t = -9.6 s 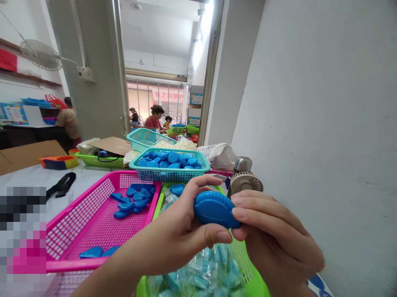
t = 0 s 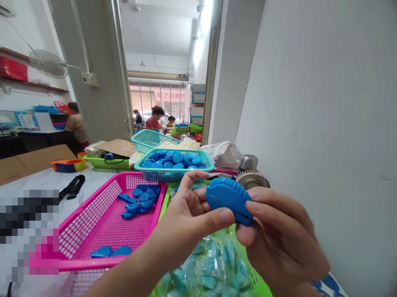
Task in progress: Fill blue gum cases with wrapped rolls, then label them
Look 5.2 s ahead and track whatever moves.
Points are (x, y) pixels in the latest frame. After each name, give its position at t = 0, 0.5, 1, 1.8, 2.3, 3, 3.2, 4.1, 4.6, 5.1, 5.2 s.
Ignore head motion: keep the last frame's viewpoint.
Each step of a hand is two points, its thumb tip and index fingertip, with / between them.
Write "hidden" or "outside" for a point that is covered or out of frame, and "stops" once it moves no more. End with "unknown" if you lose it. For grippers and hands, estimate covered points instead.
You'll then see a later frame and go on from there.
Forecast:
blue plastic gum case: (229, 200) (231, 198) (230, 194) (216, 197) (213, 199) (218, 204) (219, 204) (231, 217) (184, 149) hidden hidden
left hand: (235, 211)/(206, 177) (236, 206)/(198, 170) (227, 214)/(232, 193) (219, 192)/(211, 192) (216, 198)/(208, 196) (229, 215)/(211, 203) (227, 203)/(213, 198) (233, 233)/(235, 207) (186, 155)/(182, 135) (141, 215)/(141, 207) (141, 217)/(142, 209)
right hand: (241, 216)/(254, 204) (243, 211)/(257, 199) (245, 206)/(250, 187) (226, 198)/(225, 182) (221, 199)/(223, 193) (226, 212)/(233, 207) (229, 208)/(236, 208) (240, 199)/(243, 209) (227, 193)/(233, 207) (203, 254)/(184, 214) (198, 256)/(181, 212)

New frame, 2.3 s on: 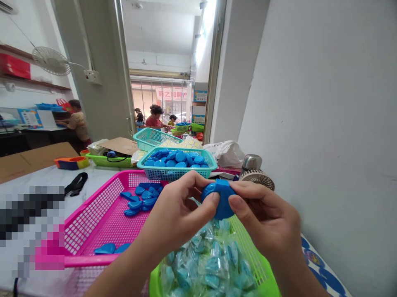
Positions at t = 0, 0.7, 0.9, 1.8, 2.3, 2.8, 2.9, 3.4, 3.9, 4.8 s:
blue plastic gum case: (219, 199) (225, 204) (226, 204) (238, 217) (187, 148) hidden hidden hidden hidden hidden
blue plastic gum case: hidden hidden hidden hidden hidden hidden hidden (153, 194) (202, 188) (213, 196)
wrapped light blue gum roll: hidden hidden hidden hidden hidden hidden hidden (195, 227) (212, 198) (230, 205)
left hand: (223, 197)/(214, 195) (238, 216)/(218, 203) (234, 203)/(219, 198) (240, 234)/(241, 208) (190, 154)/(185, 134) (143, 214)/(143, 206) (144, 216)/(144, 208) (154, 206)/(153, 198) (217, 203)/(205, 201) (229, 203)/(215, 212)
right hand: (227, 199)/(230, 193) (233, 213)/(242, 208) (236, 209)/(244, 208) (248, 200)/(251, 210) (233, 192)/(239, 207) (206, 253)/(187, 213) (200, 255)/(184, 212) (193, 234)/(189, 228) (215, 198)/(206, 192) (233, 193)/(239, 184)

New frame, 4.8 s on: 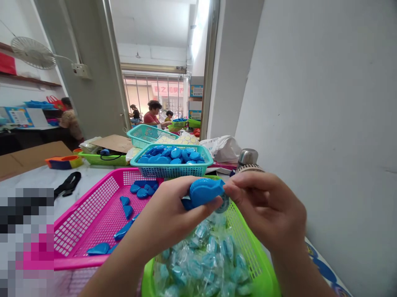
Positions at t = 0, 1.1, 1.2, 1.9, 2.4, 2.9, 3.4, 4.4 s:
blue plastic gum case: (205, 193) (203, 188) (198, 189) (192, 185) (195, 185) (194, 187) (190, 180) (204, 195)
wrapped light blue gum roll: (222, 202) (221, 194) (220, 196) (222, 196) (216, 197) (211, 200) (205, 197) hidden
left hand: (221, 200)/(207, 210) (234, 201)/(222, 188) (234, 198)/(224, 191) (199, 182)/(195, 178) (187, 187)/(201, 180) (187, 194)/(197, 185) (195, 184)/(192, 177) (213, 200)/(202, 161)
right hand: (226, 189)/(231, 180) (227, 186)/(227, 183) (229, 187)/(224, 178) (225, 204)/(234, 205) (210, 205)/(212, 193) (209, 211)/(203, 189) (201, 205)/(199, 199) (219, 205)/(212, 198)

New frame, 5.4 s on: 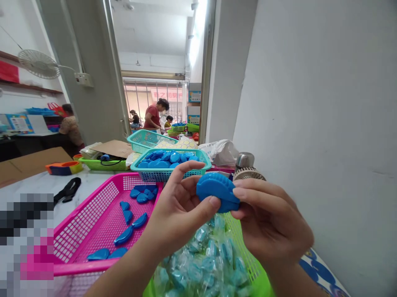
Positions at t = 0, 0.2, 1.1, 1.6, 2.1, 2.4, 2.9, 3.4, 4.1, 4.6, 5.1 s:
blue plastic gum case: (218, 192) (227, 192) (217, 195) (214, 198) (210, 198) (211, 197) (218, 202) (217, 197) (213, 188) (210, 187) (181, 183)
left hand: (221, 196)/(206, 167) (230, 205)/(198, 160) (212, 195)/(212, 184) (213, 198)/(207, 188) (209, 199)/(198, 192) (209, 201)/(201, 195) (215, 205)/(210, 196) (221, 207)/(215, 181) (208, 191)/(201, 164) (205, 186)/(201, 166) (184, 183)/(187, 171)
right hand: (235, 198)/(237, 190) (242, 198)/(245, 190) (227, 202)/(227, 188) (222, 201)/(221, 185) (218, 199)/(219, 186) (219, 203)/(221, 195) (224, 205)/(227, 195) (222, 192)/(222, 189) (222, 196)/(228, 170) (220, 207)/(217, 195) (211, 212)/(208, 209)

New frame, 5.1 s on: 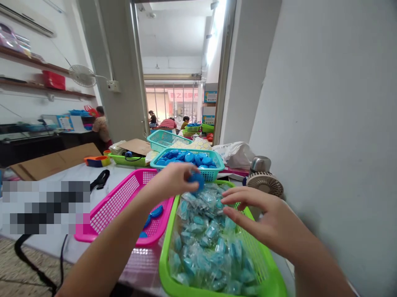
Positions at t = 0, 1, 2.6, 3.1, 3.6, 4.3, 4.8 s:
blue plastic gum case: hidden (166, 184) hidden hidden (207, 181) (205, 194) (206, 189)
wrapped light blue gum roll: hidden (197, 225) hidden hidden (238, 192) (223, 197) (222, 197)
left hand: (198, 181)/(201, 170) (170, 190)/(168, 183) unknown
right hand: (221, 209)/(219, 206) (192, 227)/(195, 224) unknown

